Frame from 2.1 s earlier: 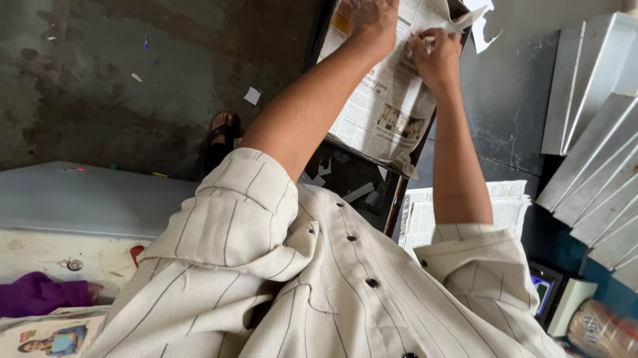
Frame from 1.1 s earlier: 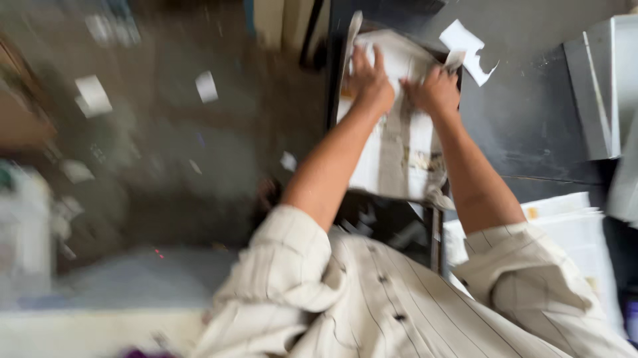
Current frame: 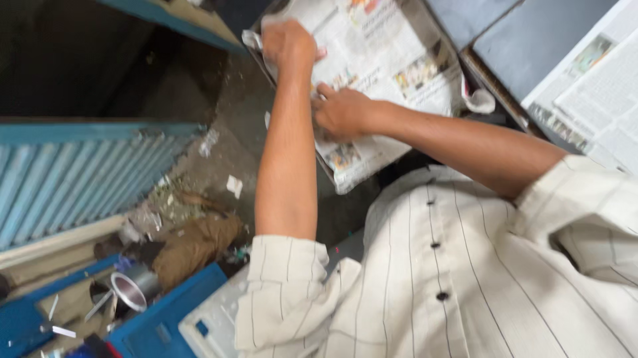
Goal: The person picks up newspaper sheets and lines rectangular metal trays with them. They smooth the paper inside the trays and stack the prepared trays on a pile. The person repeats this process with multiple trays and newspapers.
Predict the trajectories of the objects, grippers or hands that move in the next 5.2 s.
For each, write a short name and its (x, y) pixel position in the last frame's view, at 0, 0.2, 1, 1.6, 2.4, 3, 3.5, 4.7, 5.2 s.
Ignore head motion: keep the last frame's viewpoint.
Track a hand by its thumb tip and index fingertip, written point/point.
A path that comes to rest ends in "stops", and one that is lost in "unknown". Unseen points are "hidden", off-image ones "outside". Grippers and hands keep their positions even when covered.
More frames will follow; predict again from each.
dark metal tray lined with newspaper: (359, 80) (366, 73) (353, 52) (354, 51) (354, 59) (342, 55) (351, 53) outside outside
newspaper sheet: (359, 75) (366, 68) (353, 52) (356, 55) (356, 63) (343, 59) (351, 56) outside outside
left hand: (322, 50)/(288, 37) (320, 41)/(282, 27) (318, 28)/(277, 21) (318, 30)/(263, 11) (313, 33)/(268, 10) (310, 29)/(273, 17) (294, 86)/(263, 83) (295, 59)/(269, 58) (301, 56)/(273, 56)
right hand: (334, 140)/(329, 123) (345, 158)/(338, 154) (404, 93)/(392, 92) outside outside (349, 18)/outside outside outside unknown

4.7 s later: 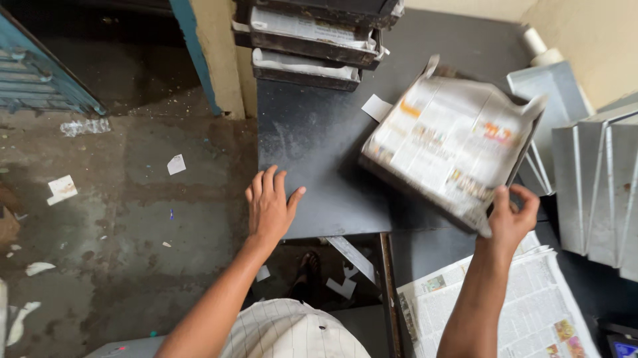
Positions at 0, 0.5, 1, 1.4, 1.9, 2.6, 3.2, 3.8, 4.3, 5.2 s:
dark metal tray lined with newspaper: (454, 144) (420, 107) (396, 81) (442, 57) (482, 48) stops
newspaper sheet: (454, 139) (422, 105) (400, 82) (443, 55) (477, 52) stops
dark metal tray lined with newspaper: hidden hidden hidden hidden outside outside outside outside (514, 184) (452, 72)
left hand: (303, 190)/(282, 173) (308, 191)/(288, 175) (297, 195)/(281, 178) (294, 203)/(276, 188) (302, 197)/(287, 182) outside outside (540, 58)/(480, 22) (451, 144)/(423, 127) (376, 172)/(362, 161)

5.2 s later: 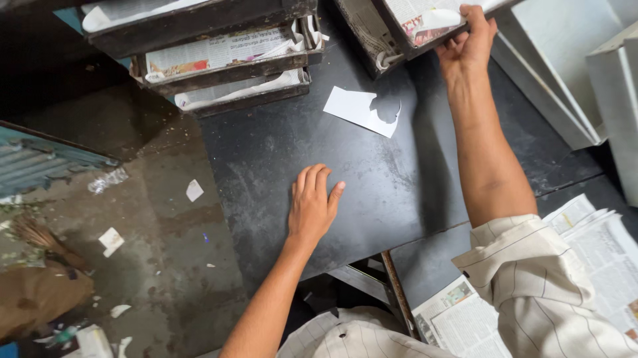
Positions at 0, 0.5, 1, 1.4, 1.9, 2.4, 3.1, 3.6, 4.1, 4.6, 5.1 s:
dark metal tray lined with newspaper: (434, 15) (377, 9) outside outside outside outside (330, 72) stops
left hand: (342, 184)/(327, 171) (333, 187)/(320, 171) (339, 186)/(326, 171) (354, 191)/(331, 171) (358, 189)/(336, 168) (358, 199)/(336, 176) (288, 231)/(276, 212) (290, 231)/(278, 212) (290, 234)/(277, 217) (289, 239)/(275, 224) (287, 244)/(272, 224)
right hand: (465, 11)/(486, 11) (441, 15)/(433, 29) (424, 12)/(431, 31) (415, 18)/(418, 29) (439, 17)/(432, 29) (465, 14)/(461, 19) outside outside outside (194, 69)/(106, 34) (235, 76)/(161, 58)

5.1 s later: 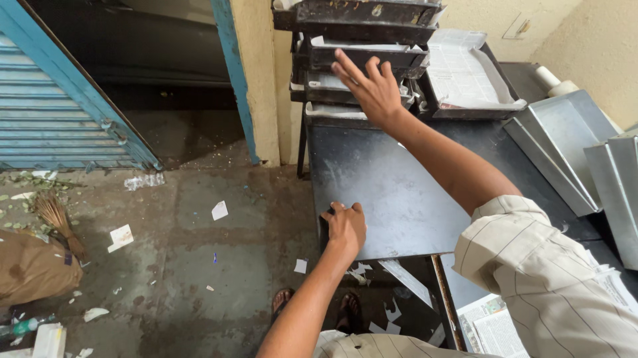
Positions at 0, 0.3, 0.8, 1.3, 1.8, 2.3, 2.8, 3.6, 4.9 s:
dark metal tray lined with newspaper: outside outside outside outside outside outside (385, 135) (576, 73) (464, 33)
left hand: (363, 226)/(351, 210) (359, 224)/(351, 209) (362, 223)/(350, 207) (365, 219)/(351, 201) (358, 210)/(349, 191) (289, 122)/(304, 118) (325, 144)/(328, 120) (376, 179)/(368, 168) unknown
right hand: (373, 85)/(339, 60) (373, 95)/(355, 70) (358, 124)/(345, 108) (342, 99)/(334, 78) outside (473, 31)/(483, 12) (472, 207)/(487, 158) (526, 103)/(538, 102) outside

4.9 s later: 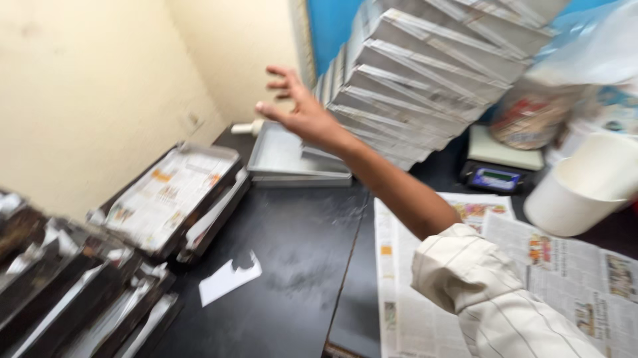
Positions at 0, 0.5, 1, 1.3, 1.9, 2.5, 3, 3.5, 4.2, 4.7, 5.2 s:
silver metal tray: hidden outside outside outside outside outside outside outside outside (303, 124) (260, 343)
right hand: (259, 108)/(271, 71) outside unknown

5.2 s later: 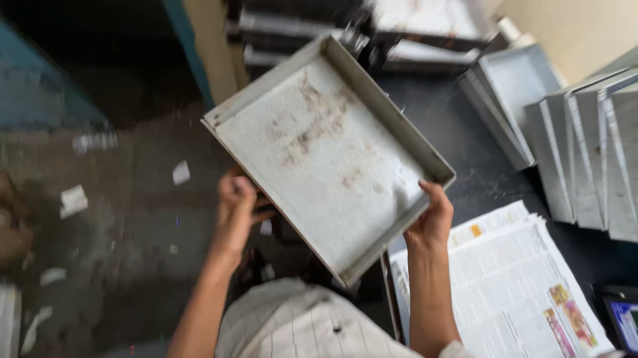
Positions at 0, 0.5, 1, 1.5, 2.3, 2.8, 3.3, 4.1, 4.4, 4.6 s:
silver metal tray: (329, 159) (264, 184) (267, 186) (270, 171) stops
newspaper sheet: outside outside outside outside outside (514, 318) (396, 208) (250, 174) (250, 196) (214, 200)
left hand: (248, 178)/(232, 163) (216, 204)/(198, 170) (215, 191)/(206, 171) (261, 178)/(258, 168) (336, 179)/(348, 185) (348, 220)/(358, 223) (329, 223)/(325, 203) (223, 149)/(210, 136) (223, 150)/(212, 142) (221, 134)/(210, 144)
right hand: (423, 183)/(418, 179) (382, 207)/(386, 200) (381, 211)/(386, 203) (355, 219)/(362, 196) (435, 330)/(454, 328) (411, 260)/(415, 265) (351, 212)/(353, 197) (351, 221)/(373, 199) (354, 221)/(372, 195) (353, 217)/(369, 192)

